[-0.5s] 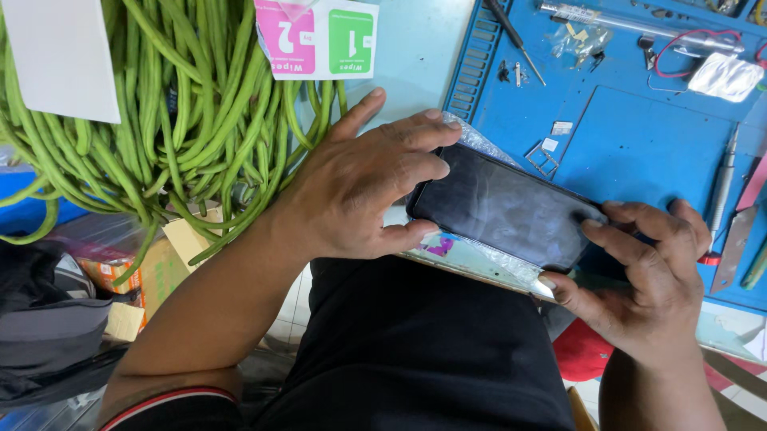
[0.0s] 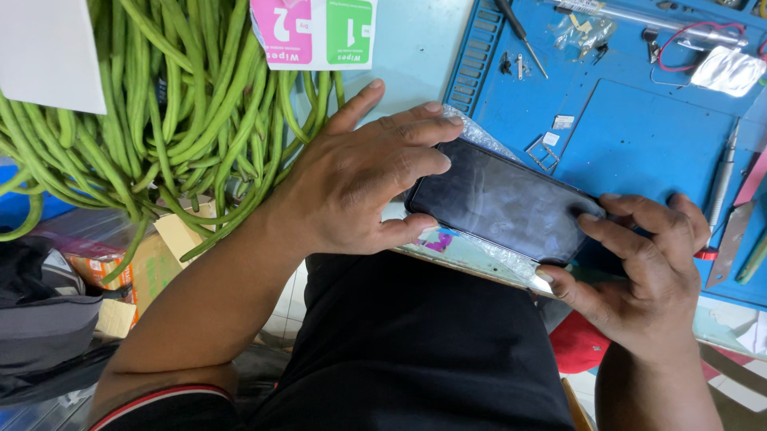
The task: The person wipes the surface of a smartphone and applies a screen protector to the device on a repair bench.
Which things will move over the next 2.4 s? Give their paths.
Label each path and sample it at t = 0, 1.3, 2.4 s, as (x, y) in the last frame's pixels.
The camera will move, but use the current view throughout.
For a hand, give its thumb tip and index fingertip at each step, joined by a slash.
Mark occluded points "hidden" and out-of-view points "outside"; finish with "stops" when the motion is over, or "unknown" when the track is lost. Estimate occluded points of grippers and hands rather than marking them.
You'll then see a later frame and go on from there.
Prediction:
clear glass screen protector with black border: (503, 202) (516, 215) (503, 198)
left hand: (430, 232)/(436, 169) (461, 245)/(590, 145) (427, 232)/(433, 153)

